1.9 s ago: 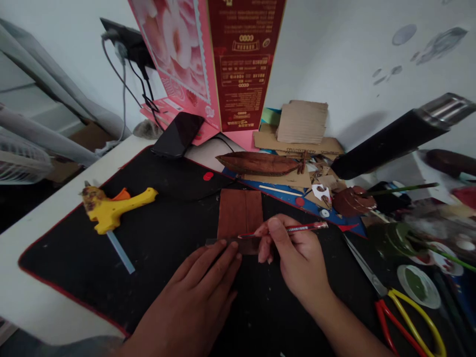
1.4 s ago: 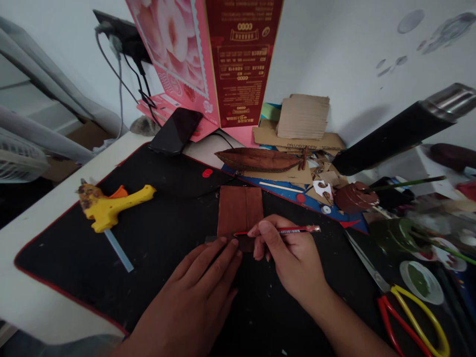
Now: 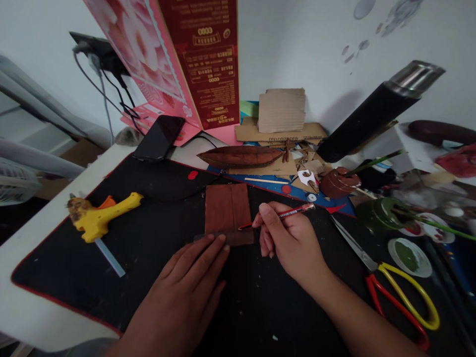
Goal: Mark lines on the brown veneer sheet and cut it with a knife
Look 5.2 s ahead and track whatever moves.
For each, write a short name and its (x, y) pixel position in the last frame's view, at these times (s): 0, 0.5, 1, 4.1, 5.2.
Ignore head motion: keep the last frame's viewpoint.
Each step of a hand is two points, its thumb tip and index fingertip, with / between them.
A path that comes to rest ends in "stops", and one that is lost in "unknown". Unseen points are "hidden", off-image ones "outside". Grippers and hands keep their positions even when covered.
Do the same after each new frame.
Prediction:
red pencil: (279, 216) (280, 216) (280, 216) (291, 224) (262, 237)
clear plastic ruler: (235, 239) (237, 241) (239, 242) (239, 270) (229, 264)
right hand: (260, 203)/(255, 229) (261, 203)/(255, 228) (262, 202)/(256, 228) (273, 208)/(261, 231) (243, 225)/(235, 243)

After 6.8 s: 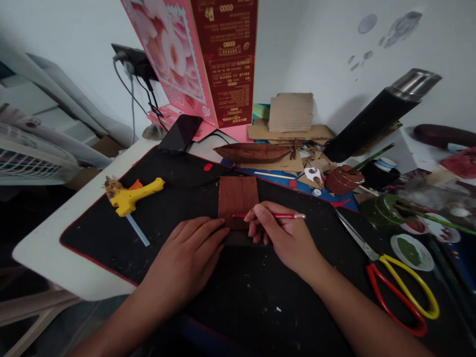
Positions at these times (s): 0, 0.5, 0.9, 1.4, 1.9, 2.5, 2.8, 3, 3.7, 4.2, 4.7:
red pencil: (271, 216) (273, 213) (273, 214) (296, 206) (306, 206) (286, 211) (287, 208) (279, 206) stops
clear plastic ruler: (241, 238) (241, 238) (241, 238) (246, 238) (251, 241) (251, 242) (257, 244) (254, 242) (253, 236) (252, 233) (256, 238)
dark green utility knife: (448, 275) (448, 275) (448, 275) (448, 275) (448, 275) (448, 275) (448, 275) (448, 275) (448, 275) (460, 271) (437, 267)
left hand: (219, 244)/(229, 231) (220, 244)/(229, 231) (219, 243)/(229, 231) (218, 242)/(226, 227) (221, 245)/(227, 233) (220, 242)/(222, 221) (222, 253)/(229, 233) (220, 251)/(228, 230) (220, 248)/(225, 227) (220, 243)/(224, 225) (224, 250)/(227, 229)
right hand: (254, 205)/(246, 222) (259, 200)/(250, 219) (256, 201)/(248, 220) (278, 189)/(267, 208) (282, 191)/(270, 205) (274, 200)/(263, 193) (276, 203)/(267, 186) (282, 199)/(267, 185) (427, 285)/(405, 279) (452, 287)/(464, 276) unknown

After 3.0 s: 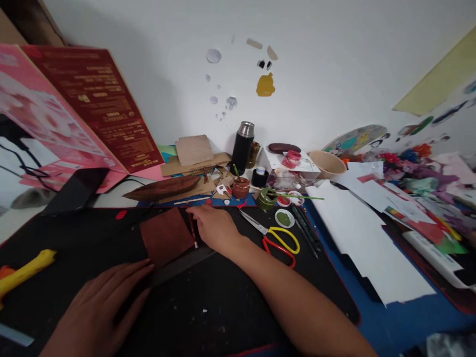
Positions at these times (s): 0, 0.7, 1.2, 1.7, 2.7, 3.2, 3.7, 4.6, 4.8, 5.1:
clear plastic ruler: (178, 265) (184, 261) (186, 259) (185, 261) (177, 267) (181, 264) (197, 202) stops
brown veneer sheet: (167, 237) (167, 237) (167, 237) (167, 237) (167, 237) (167, 237) (167, 237) (169, 243) (174, 249) (180, 258)
dark green utility knife: (301, 224) (301, 224) (305, 218) (288, 221) (229, 231) (224, 224) (228, 216) (194, 238) (195, 234) (200, 232)
left hand: (145, 293)/(152, 267) (149, 291)/(156, 268) (151, 287)/(157, 265) (151, 290)/(158, 268) (146, 285)/(143, 276) (135, 276)/(128, 275) (178, 198)/(173, 191) (158, 224)/(159, 214) (157, 232)/(158, 224) (155, 263)/(158, 254)
right hand: (198, 217)/(185, 211) (281, 234)/(278, 236) (305, 229)/(308, 219) unknown

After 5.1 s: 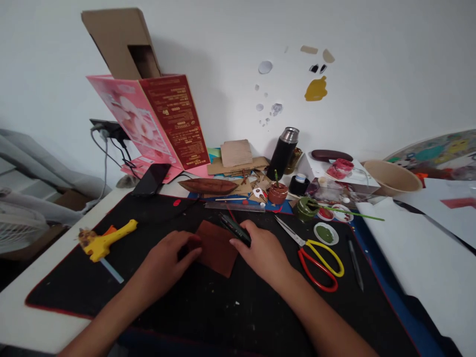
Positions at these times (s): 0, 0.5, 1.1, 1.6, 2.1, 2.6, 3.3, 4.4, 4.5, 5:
brown veneer sheet: (216, 248) (215, 253) (210, 246) (206, 251) (213, 257) (212, 256) (211, 248) (215, 255) stops
dark green utility knife: (236, 229) (240, 226) (252, 219) (250, 220) (252, 215) (250, 217) (243, 221) (243, 222) stops
left hand: (199, 247)/(201, 240) (205, 270)/(217, 228) (213, 264)/(202, 227) (198, 284)/(196, 241) (212, 297)/(204, 247) (203, 282)/(205, 244) (207, 267)/(206, 235) (196, 247)/(201, 236) (195, 248)/(201, 239) (193, 249)/(202, 242)
right hand: (234, 240)/(238, 229) (241, 235)/(243, 227) (251, 225)/(255, 218) (252, 228)/(254, 223) (254, 221)/(255, 216) (247, 225)/(248, 224) (235, 229)/(240, 231) (243, 227)/(240, 231) stops

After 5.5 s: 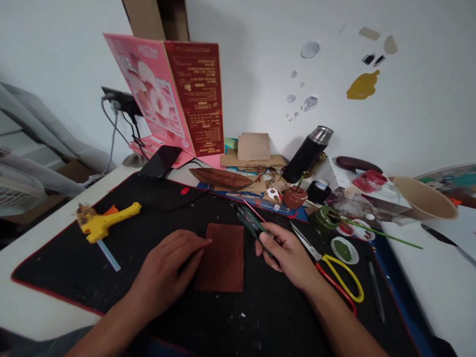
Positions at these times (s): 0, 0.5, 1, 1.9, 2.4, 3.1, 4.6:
dark green utility knife: (254, 227) (253, 228) (250, 230) (256, 225) (284, 235) (275, 236) (267, 239)
left hand: (201, 249)/(212, 244) (202, 252)/(213, 248) (209, 264)/(224, 255) (219, 269)/(231, 252) (259, 204)/(261, 192) (259, 204)/(262, 194) unknown
right hand: (257, 232)/(254, 238) (255, 232)/(255, 242) (251, 237)/(244, 237) (262, 230)/(255, 236) (303, 229)/(276, 253) (295, 233)/(271, 256) (283, 236)/(266, 259)

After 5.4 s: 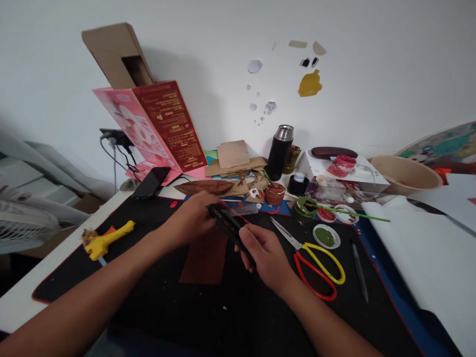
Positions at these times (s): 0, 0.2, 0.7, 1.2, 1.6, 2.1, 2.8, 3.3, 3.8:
clear plastic ruler: (232, 209) (222, 241) (217, 245) (215, 246) (211, 253) (207, 256) (207, 250) (211, 247) (214, 248)
left hand: (222, 215)/(227, 210) (213, 244)/(218, 240) (221, 264)/(230, 249) (231, 274)/(236, 239) (224, 277)/(226, 247) (197, 315)/(206, 262) (198, 285)/(205, 264) (201, 276)/(209, 258) (199, 270)/(206, 248)

